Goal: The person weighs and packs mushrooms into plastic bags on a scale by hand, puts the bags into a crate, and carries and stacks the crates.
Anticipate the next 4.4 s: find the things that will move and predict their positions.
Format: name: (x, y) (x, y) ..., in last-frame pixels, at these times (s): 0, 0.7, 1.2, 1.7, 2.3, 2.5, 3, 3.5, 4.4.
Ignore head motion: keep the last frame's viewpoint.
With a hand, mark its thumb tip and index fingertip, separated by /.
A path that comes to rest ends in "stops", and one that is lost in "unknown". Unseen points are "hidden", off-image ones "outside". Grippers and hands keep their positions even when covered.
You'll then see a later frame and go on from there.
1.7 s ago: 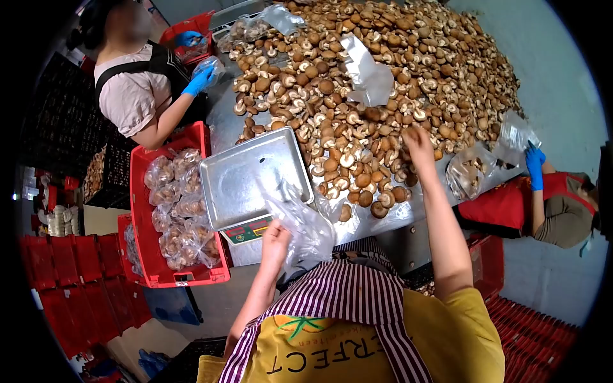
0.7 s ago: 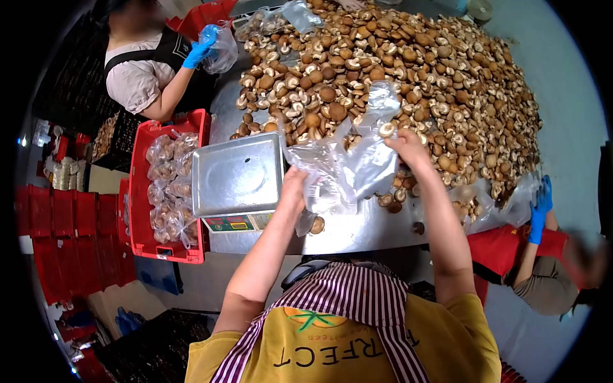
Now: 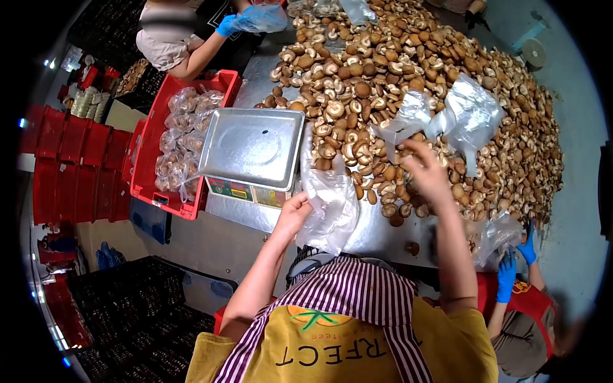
clear plastic bag for mushrooms: (329, 206) (354, 240) (373, 243) (372, 249) (363, 248) (361, 243) (370, 242) (375, 242) (406, 252)
left hand: (315, 202)/(320, 199) (363, 239)/(356, 238) (341, 251)/(336, 226) (360, 243)/(363, 237) (342, 242)/(350, 234) (344, 233)/(349, 226) (348, 236)/(347, 222) (361, 246)/(349, 216) (363, 228)/(363, 235)
right hand: (404, 158)/(405, 142) (360, 243)/(362, 239) (429, 237)/(424, 238) (389, 174)/(387, 166) (397, 170)/(389, 170) (418, 166)/(418, 159) (391, 228)/(390, 221) (402, 243)/(403, 235) (456, 255)/(451, 247)

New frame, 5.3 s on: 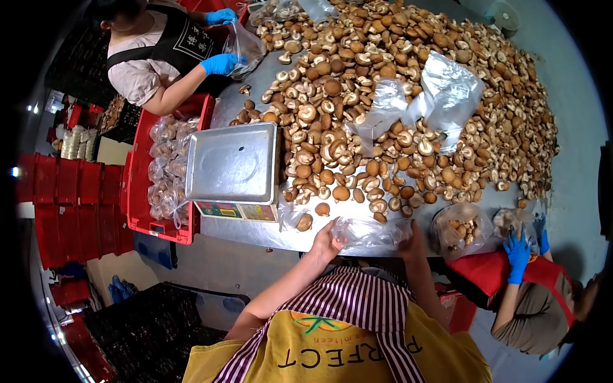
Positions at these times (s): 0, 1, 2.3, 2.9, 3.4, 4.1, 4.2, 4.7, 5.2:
clear plastic bag for mushrooms: (372, 236) (358, 181) (364, 199) (382, 202) (337, 202) (192, 177) (191, 177) (164, 192) (182, 182)
left hand: (331, 221)/(341, 219) (323, 146)/(328, 155) (337, 190)/(343, 187) (351, 191)/(357, 193) (296, 160)/(307, 172) (163, 163)/(169, 162) (164, 174)/(168, 169) (141, 191)/(145, 185) (182, 184)/(170, 168)
right hand: (415, 220)/(406, 217) (382, 147)/(371, 148) (400, 200)/(397, 179) (449, 187)/(444, 186) (427, 189)/(424, 185) (241, 172)/(240, 170) (238, 171)/(238, 167) (192, 173)/(193, 164) (190, 179)/(188, 169)

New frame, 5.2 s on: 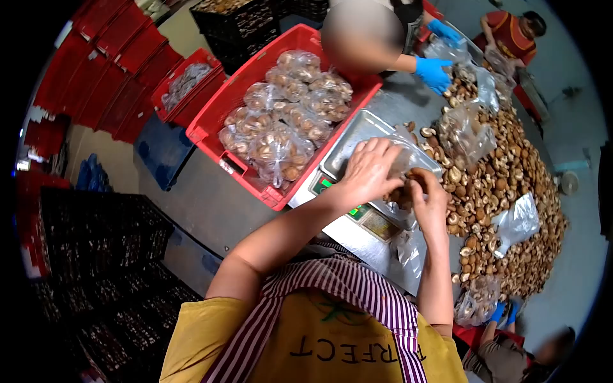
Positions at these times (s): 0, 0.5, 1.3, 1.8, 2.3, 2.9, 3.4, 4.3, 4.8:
clear plastic bag for mushrooms: (402, 177) (405, 172) (394, 164) (394, 171) (397, 190) (352, 160) (316, 138) (303, 161) (303, 161)
clear bag of mushrooms: (466, 134) (466, 134) (466, 134) (466, 134) (466, 134) (466, 134) (461, 134) (412, 151) (404, 169)
left hand: (397, 177)/(398, 151) (403, 173)/(403, 161) (431, 181)/(431, 184) (384, 144)/(380, 144) (408, 148)/(409, 156) (376, 140)/(380, 133) (324, 112)/(327, 106) (374, 124)/(381, 124) (376, 125)/(377, 123)
right hand: (416, 184)/(417, 172) (426, 186)/(433, 173) (442, 174)/(430, 164) (402, 208)/(403, 207) (421, 170)/(413, 172) (460, 146)/(461, 143) (480, 134)/(483, 135) (480, 164)/(480, 162) (483, 212)/(483, 205)

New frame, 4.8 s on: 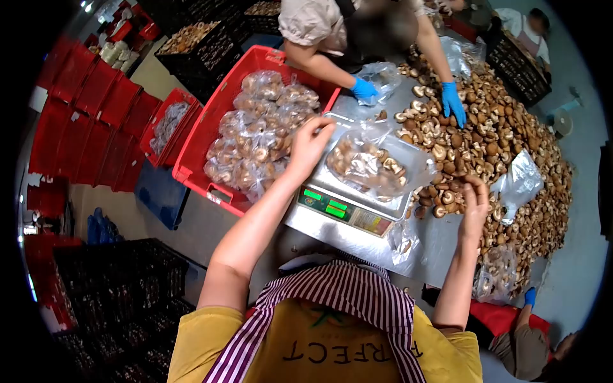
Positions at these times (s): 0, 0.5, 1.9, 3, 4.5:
clear bag of mushrooms: (372, 163) (382, 172) (377, 168) (379, 168) (370, 171)
left hand: (331, 127)/(333, 125) (378, 144)/(374, 133) (345, 158)/(345, 148) (352, 155)/(345, 142) (365, 148)/(361, 140)
right hand: (467, 185)/(465, 178) (395, 156)/(392, 155) (442, 183)/(441, 176) (430, 197)/(428, 194) (431, 167)/(429, 183)

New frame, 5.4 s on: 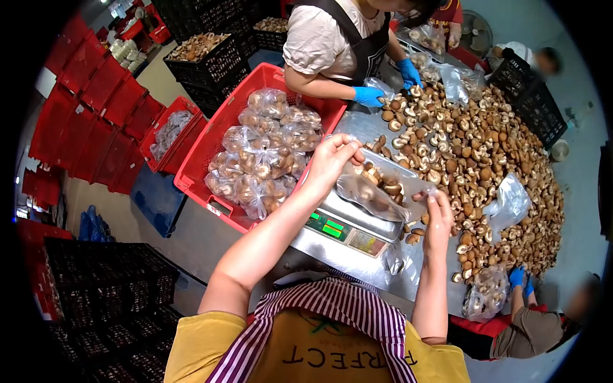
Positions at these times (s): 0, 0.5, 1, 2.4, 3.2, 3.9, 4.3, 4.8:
clear bag of mushrooms: (376, 190) (376, 201) (369, 197) (289, 122) (281, 123) stops
clear bag of mushrooms: (487, 292) (487, 292) (487, 292) (494, 287) (495, 235) (374, 189) (373, 190) (372, 194)
left hand: (358, 145)/(362, 151) (397, 192)/(398, 195) (359, 159)/(356, 164) (303, 123)/(304, 119) (383, 205)/(386, 187) (340, 177)/(336, 159) (357, 187)/(359, 181) (345, 197)/(345, 192)
right hand: (431, 198)/(424, 193) (404, 180)/(396, 178) (395, 201)/(388, 205) (503, 286)/(512, 284) (529, 234)/(523, 226) (442, 202)/(436, 194) (418, 196)/(413, 186) (388, 206)/(391, 196)

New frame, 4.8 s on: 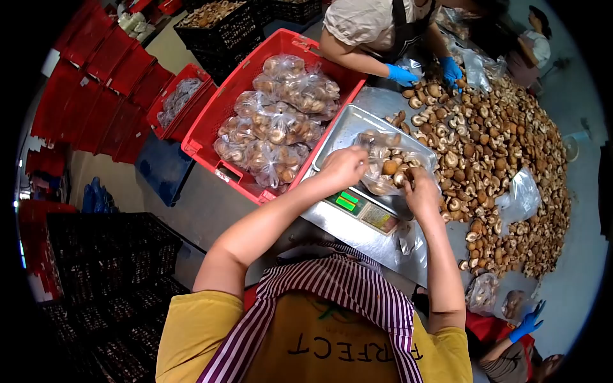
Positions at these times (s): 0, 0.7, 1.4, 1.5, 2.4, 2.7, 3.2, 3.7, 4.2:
clear bag of mushrooms: (393, 168) (392, 163) (398, 162) (405, 160) (404, 175) (390, 173) (386, 174) (388, 187) (369, 180)
left hand: (366, 168)/(365, 163) (345, 151)/(351, 138) (384, 129)/(380, 136) (383, 133)/(382, 140) (391, 142)/(396, 149) (424, 185)/(422, 193) (378, 140)/(373, 140) (394, 141)/(395, 143) (364, 163)/(370, 153)
right hand: (408, 182)/(412, 172) (475, 167)/(488, 157) (457, 170)/(449, 174) (471, 171)/(462, 173) (444, 180)/(438, 167) (426, 166)/(413, 159) (406, 197)/(407, 196) (413, 173)/(411, 174) (383, 177)/(381, 164)

